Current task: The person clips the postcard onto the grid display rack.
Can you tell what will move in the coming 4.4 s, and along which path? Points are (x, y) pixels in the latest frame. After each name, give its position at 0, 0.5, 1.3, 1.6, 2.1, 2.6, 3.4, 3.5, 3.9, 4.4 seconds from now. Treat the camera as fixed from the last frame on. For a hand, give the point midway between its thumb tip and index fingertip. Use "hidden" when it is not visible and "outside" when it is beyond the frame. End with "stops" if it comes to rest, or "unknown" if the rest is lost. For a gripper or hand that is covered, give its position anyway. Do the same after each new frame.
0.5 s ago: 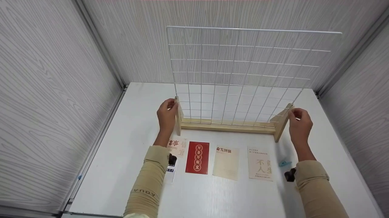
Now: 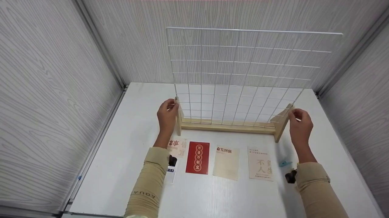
left hand: (174, 99) (178, 107) (231, 131) (243, 136) (248, 141) (248, 143) (249, 145) (249, 144) (251, 141) (252, 135)
right hand: (289, 108) (292, 117) (288, 140) (284, 149) (282, 157) (281, 158) (280, 159) (280, 159) (282, 159) (279, 154)

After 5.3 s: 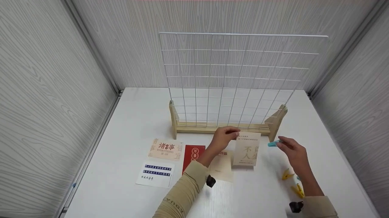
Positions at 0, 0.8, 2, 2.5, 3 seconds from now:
beige postcard with large 不人 characters: (247, 149) (238, 145) (216, 133) (207, 123) (199, 110)
blue clothespin: (274, 144) (263, 139) (245, 126) (231, 115) (223, 104)
left hand: (237, 129) (227, 125) (204, 114) (193, 103) (185, 91)
right hand: (275, 136) (261, 128) (242, 117) (228, 110) (220, 99)

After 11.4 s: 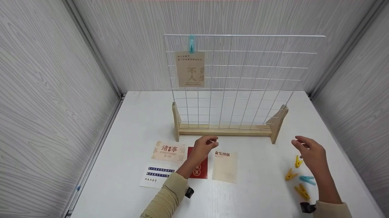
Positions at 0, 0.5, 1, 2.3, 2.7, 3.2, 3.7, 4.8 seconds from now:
cream postcard with red 奋发图强 heading: (226, 167) (226, 167) (226, 167) (226, 170) (229, 167) (232, 162) (235, 148) (237, 121)
yellow clothespin: (291, 176) (291, 176) (289, 176) (296, 161) (288, 158) (283, 153) (273, 141) (264, 111)

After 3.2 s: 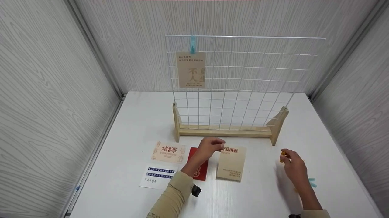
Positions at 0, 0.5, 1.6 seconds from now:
cream postcard with red 奋发图强 heading: (232, 163) (235, 150) (238, 122)
yellow clothespin: (283, 155) (273, 143) (264, 112)
left hand: (222, 141) (225, 127) (227, 103)
right hand: (279, 150) (270, 138) (263, 106)

